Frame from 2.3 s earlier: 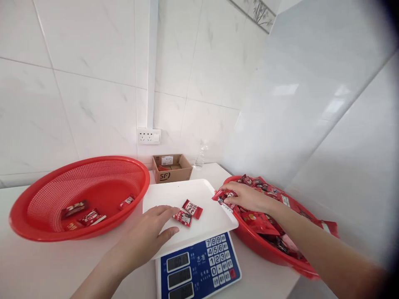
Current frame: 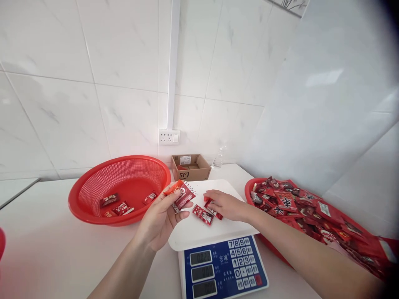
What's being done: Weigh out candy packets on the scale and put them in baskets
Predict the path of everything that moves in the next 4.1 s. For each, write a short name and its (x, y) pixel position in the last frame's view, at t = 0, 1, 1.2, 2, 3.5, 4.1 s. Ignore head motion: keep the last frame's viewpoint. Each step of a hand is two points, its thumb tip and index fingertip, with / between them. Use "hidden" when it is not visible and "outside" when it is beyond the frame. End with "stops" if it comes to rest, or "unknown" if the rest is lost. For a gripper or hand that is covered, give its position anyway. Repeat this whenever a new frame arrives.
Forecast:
red candy packet with white label: (213, 210) (222, 210) hidden hidden (222, 206) (222, 206)
orange-red candy packet: (174, 188) (184, 195) (191, 203) (201, 207) (192, 205) (192, 206)
dark red candy packet with checkered edge: (185, 195) (193, 204) (192, 204) (190, 206) (201, 203) (201, 203)
left hand: (180, 191)/(182, 186) (191, 196)/(192, 193) (200, 203)/(197, 206) (200, 207)/(196, 201) (197, 199)/(193, 200) (197, 201)/(193, 201)
right hand: (208, 205)/(202, 196) (212, 192)/(206, 188) (199, 202)/(193, 194) (202, 205)/(205, 210) (267, 209)/(264, 207) (274, 201)/(271, 201)

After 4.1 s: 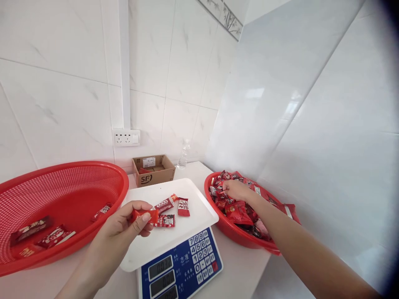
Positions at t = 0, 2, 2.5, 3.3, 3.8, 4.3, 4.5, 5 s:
left hand: (150, 210)/(148, 210) (146, 211)/(146, 208) (144, 209)/(144, 207) (144, 210)/(144, 208) (142, 210)/(143, 208) (140, 210)/(141, 206) (141, 209)/(142, 205) (156, 213)/(155, 208)

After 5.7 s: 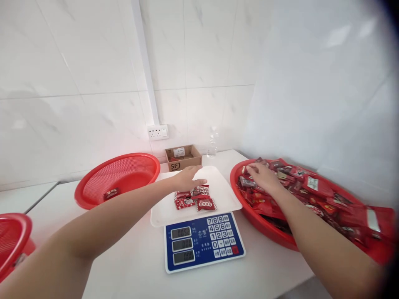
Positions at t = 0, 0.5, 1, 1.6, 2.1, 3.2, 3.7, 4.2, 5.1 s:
red plastic colander basket: (117, 179) (117, 179) (117, 179) (117, 179) (117, 179) (117, 179) outside outside outside
red plastic colander basket: (12, 243) (12, 243) (12, 243) (12, 243) (12, 243) outside (69, 197) (82, 193) (91, 207)
dark red candy packet with checkered edge: (183, 194) (188, 187) (192, 182) (194, 175) (196, 170) (176, 195) (176, 195) (176, 195) hidden
red Coco candy packet: (206, 204) (206, 204) (206, 204) (212, 196) hidden (183, 202) (183, 202) (183, 202) hidden
left hand: (208, 182)/(204, 168) (205, 205)/(201, 187) (200, 186)/(191, 184) (218, 203)/(213, 191) (198, 177)/(197, 174) (6, 251)/(8, 235) (31, 236)/(69, 211) (111, 209)/(115, 195) (182, 189)/(183, 187)
right hand: (246, 168)/(245, 167) (227, 179)/(228, 172) stops

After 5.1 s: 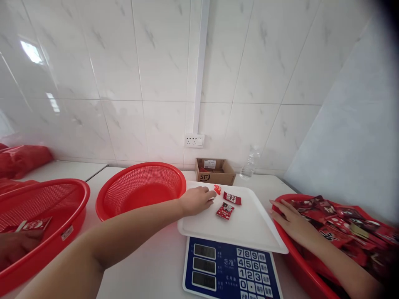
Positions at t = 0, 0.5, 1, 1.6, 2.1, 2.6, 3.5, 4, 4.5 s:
red candy packet with white label: (232, 199) (232, 199) (239, 201) (201, 187) hidden hidden hidden hidden hidden
red patterned candy packet: (225, 211) (225, 211) (232, 210) (197, 196) hidden hidden hidden hidden hidden
red candy packet with round emblem: hidden hidden hidden hidden hidden hidden (316, 222) (284, 202) (212, 219)
left hand: (213, 202)/(214, 200) (175, 183)/(174, 177) (248, 225)/(246, 203) (208, 191)/(203, 189) (160, 221)/(166, 205) unknown
right hand: (268, 208)/(268, 202) (269, 207)/(268, 201) (269, 207)/(268, 201) (269, 207)/(268, 201) (271, 207)/(270, 200) (302, 247)/(291, 239) (303, 224)/(305, 216) (276, 201)/(282, 189) (222, 210)/(217, 190)

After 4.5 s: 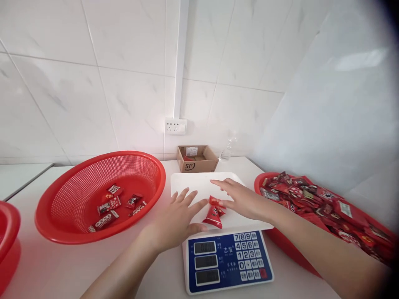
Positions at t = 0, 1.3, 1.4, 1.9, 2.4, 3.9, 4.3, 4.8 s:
red candy packet with round emblem: (213, 217) (206, 209) (203, 201) stops
red candy packet with black lettering: hidden hidden hidden hidden hidden (274, 176) (223, 210) (230, 210)
small dark red candy packet: hidden hidden hidden hidden hidden (284, 187) (240, 212) (231, 186)
left hand: (209, 229)/(210, 201) (202, 209)/(203, 200) (199, 207)/(199, 195) (199, 210)/(199, 193) (198, 211)/(199, 194) (199, 212)/(203, 196) (200, 215)/(202, 197) (202, 223)/(205, 200)
right hand: (219, 203)/(209, 181) (237, 190)/(232, 174) (257, 183)/(251, 173) (280, 219)/(283, 219) unknown

